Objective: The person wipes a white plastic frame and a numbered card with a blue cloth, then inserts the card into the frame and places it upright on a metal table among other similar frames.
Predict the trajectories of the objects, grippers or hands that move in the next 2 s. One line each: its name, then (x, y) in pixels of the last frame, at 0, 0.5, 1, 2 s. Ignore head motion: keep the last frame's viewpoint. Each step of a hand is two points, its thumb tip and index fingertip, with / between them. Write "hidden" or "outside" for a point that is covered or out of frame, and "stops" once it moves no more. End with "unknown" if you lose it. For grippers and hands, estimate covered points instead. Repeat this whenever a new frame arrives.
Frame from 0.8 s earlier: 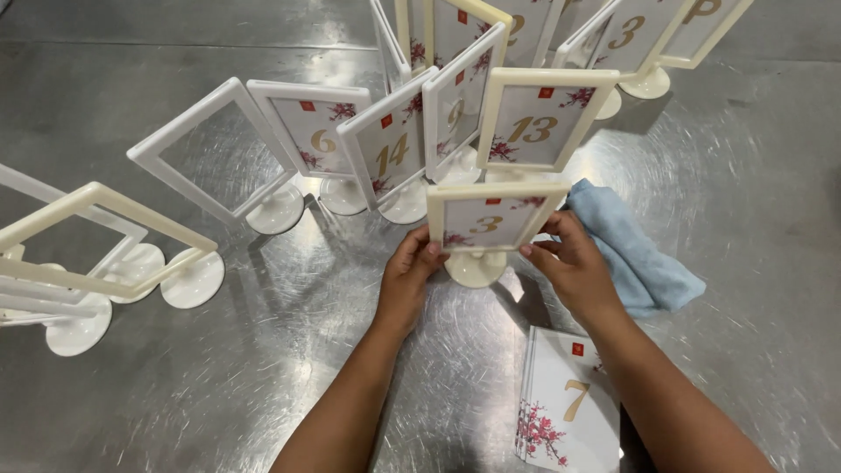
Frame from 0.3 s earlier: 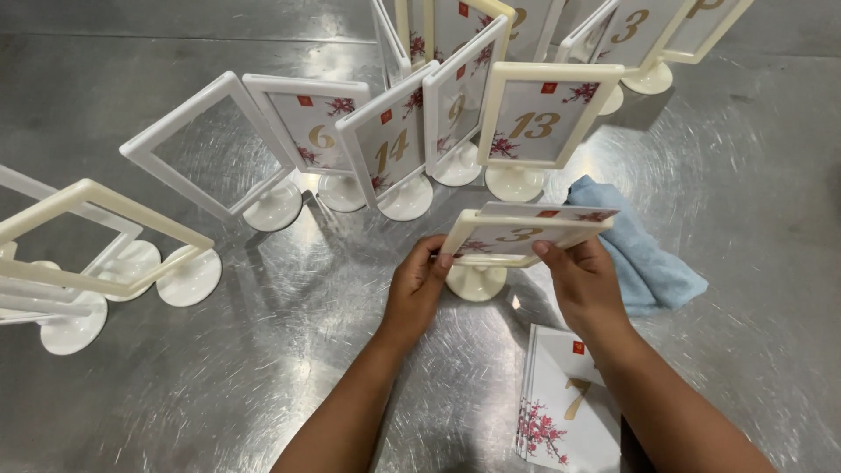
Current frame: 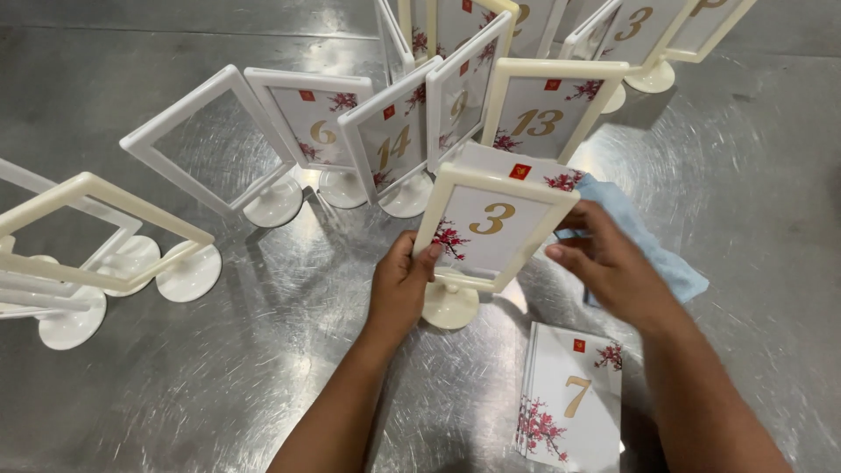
cream plastic frame with number 3 card: (489, 231) (472, 219) (462, 215) (492, 250)
blue cloth: (641, 247) (612, 246) (627, 250) (627, 250)
left hand: (439, 245)/(443, 248) (422, 238)/(425, 237) (413, 235)/(416, 233) (438, 261)/(436, 255)
right hand: (551, 250)/(550, 211) (619, 266)/(652, 188) (672, 215)/(668, 206) (754, 220)/(766, 212)

